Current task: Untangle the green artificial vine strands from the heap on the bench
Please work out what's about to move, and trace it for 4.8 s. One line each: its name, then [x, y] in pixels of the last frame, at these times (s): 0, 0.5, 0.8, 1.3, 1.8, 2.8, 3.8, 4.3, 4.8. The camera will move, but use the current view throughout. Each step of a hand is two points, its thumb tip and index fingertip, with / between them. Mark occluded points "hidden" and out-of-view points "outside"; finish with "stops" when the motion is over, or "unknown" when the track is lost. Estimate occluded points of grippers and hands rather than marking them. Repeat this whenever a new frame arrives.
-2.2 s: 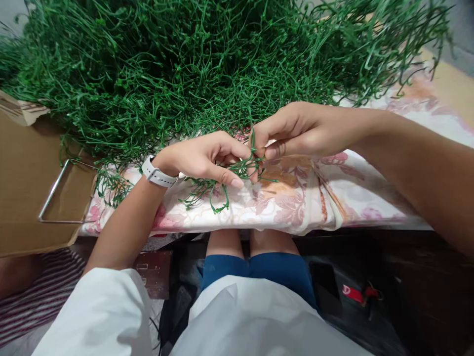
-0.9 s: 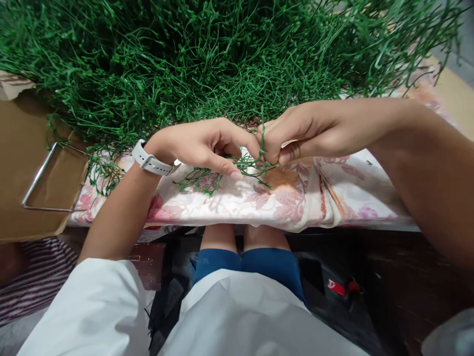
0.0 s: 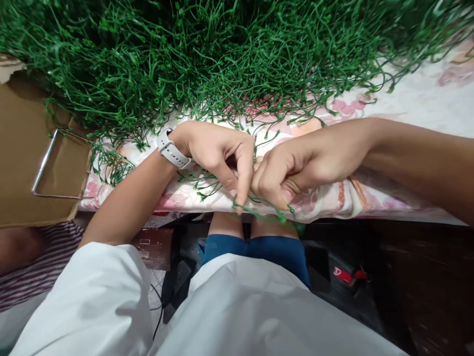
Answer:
tangled green artificial vine sprig: [241, 198] [243, 155] [246, 142] [247, 134] [244, 124] [240, 141] [240, 137] [242, 134] [243, 132]
left hand: [240, 209]/[251, 191] [263, 164]/[258, 146] [269, 149]/[272, 140] [277, 119]/[269, 117] [264, 95]/[250, 81] [272, 141]/[238, 129] [272, 86]/[243, 93] [271, 70]/[241, 81] [279, 57]/[243, 81]
right hand: [271, 215]/[297, 207] [317, 27]/[325, 35] [303, 25]/outside outside [257, 99]/[258, 82] [270, 134]/[283, 141] outside outside [249, 113]/[263, 87]

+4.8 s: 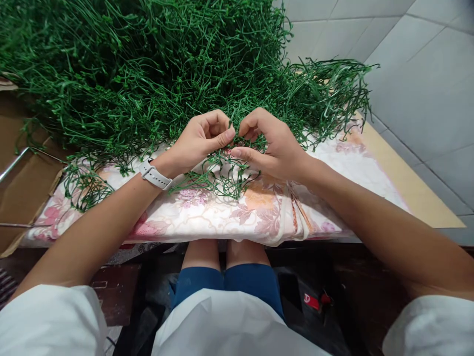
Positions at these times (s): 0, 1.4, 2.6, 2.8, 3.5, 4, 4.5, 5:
tangled green artificial vine sprig: [224, 170] [226, 172] [227, 174] [226, 174] [228, 168] [230, 178] [226, 184] [225, 177]
left hand: [248, 132]/[225, 136] [256, 155]/[224, 158] [249, 147]/[224, 158] [248, 139]/[225, 150] [245, 152]/[228, 150] [233, 171]/[235, 173] [233, 191]/[215, 179] [238, 159]/[224, 155]
right hand: [230, 158]/[238, 141] [234, 160]/[235, 162] [277, 134]/[278, 145] [295, 77]/[294, 93] [244, 157]/[240, 143] [246, 160]/[251, 163] [266, 162]/[269, 170] [288, 86]/[286, 102]

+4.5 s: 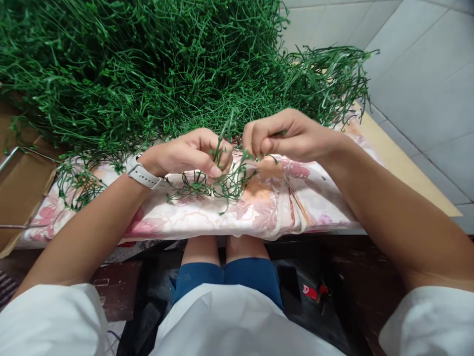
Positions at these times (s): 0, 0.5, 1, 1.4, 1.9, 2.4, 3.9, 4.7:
tangled green artificial vine sprig: [221, 178] [220, 171] [221, 168] [221, 168] [224, 166] [224, 172] [217, 155] [208, 144]
left hand: [228, 184]/[209, 173] [232, 152]/[219, 149] [240, 140]/[227, 144] [240, 137]/[226, 146] [245, 133]/[228, 143] [250, 145]/[227, 152] [233, 110]/[226, 119] [207, 92]/[201, 102]
right hand: [260, 153]/[265, 162] [284, 73]/[283, 92] [275, 83]/[280, 67] [256, 103]/[245, 104] [232, 148]/[238, 146] [239, 152]/[247, 155] [275, 92]/[287, 81] [227, 151]/[225, 150]

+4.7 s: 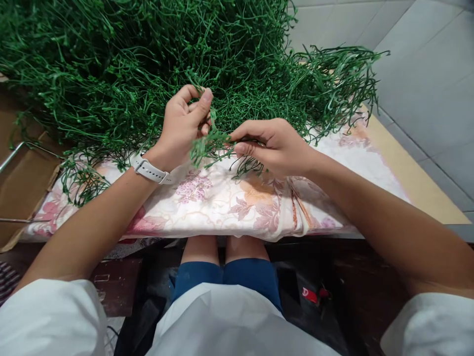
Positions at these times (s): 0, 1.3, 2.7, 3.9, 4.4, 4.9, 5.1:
tangled green artificial vine sprig: [211, 143] [213, 134] [220, 136] [229, 135] [228, 138] [230, 141] [230, 141]
short dark green bent strand: [248, 166] [251, 177] [263, 190] stops
left hand: [211, 90]/[205, 100] [202, 67]/[194, 85] [166, 39]/[210, 90] [240, 109]/[228, 132] [235, 105]/[218, 132] [240, 117]/[228, 137] [231, 115]/[226, 133]
right hand: [230, 151]/[228, 150] [231, 142]/[230, 136] [246, 124]/[248, 127] [252, 121]/[252, 122] [248, 121]/[250, 125] stops

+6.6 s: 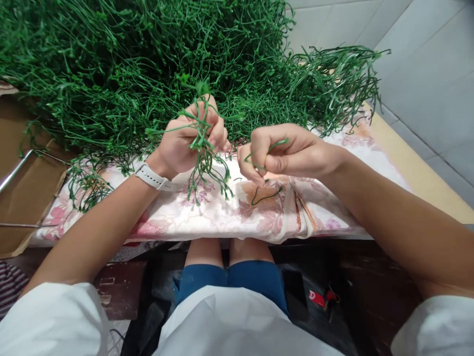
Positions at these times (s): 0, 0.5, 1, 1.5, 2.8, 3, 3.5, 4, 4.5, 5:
tangled green artificial vine sprig: [201, 148] [221, 154] [227, 163] [228, 161] [223, 157] [226, 158] [229, 177] [230, 175] [226, 178] [216, 155]
left hand: [227, 104]/[205, 127] [244, 123]/[221, 139] [249, 140]/[231, 150] [251, 145]/[233, 153] [249, 124]/[234, 143] [256, 133]/[225, 147] [259, 175]/[222, 177] [267, 167]/[234, 171] [266, 182]/[225, 178] [241, 121]/[218, 133]
right hand: [271, 167]/[277, 175] [270, 77]/[271, 96] [249, 133]/[255, 144] [245, 137]/[253, 149] [257, 105]/[258, 133] [238, 143]/[248, 149] [257, 178]/[268, 184] [254, 162]/[272, 168] [249, 172]/[274, 176] [297, 71]/[326, 90]

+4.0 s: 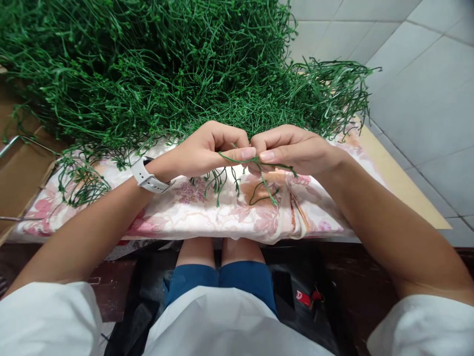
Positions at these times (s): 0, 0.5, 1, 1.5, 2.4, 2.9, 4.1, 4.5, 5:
tangled green artificial vine sprig: [233, 173] [231, 176] [219, 154] [216, 155] [229, 153] [233, 154] [216, 153] [219, 159] [220, 163]
left hand: [272, 167]/[237, 170] [272, 181]/[228, 177] [247, 121]/[222, 132] [243, 109]/[228, 137] [257, 124]/[230, 143] [267, 132]/[231, 151] [233, 70]/[239, 125] [243, 86]/[241, 129] [261, 137]/[227, 147]
right hand: [259, 161]/[273, 169] [255, 171]/[276, 177] [304, 78]/[328, 98] [281, 79]/[276, 112] [240, 131]/[243, 151] [254, 146]/[270, 157] [277, 89]/[289, 108] [238, 146]/[248, 145] [237, 151]/[245, 151]

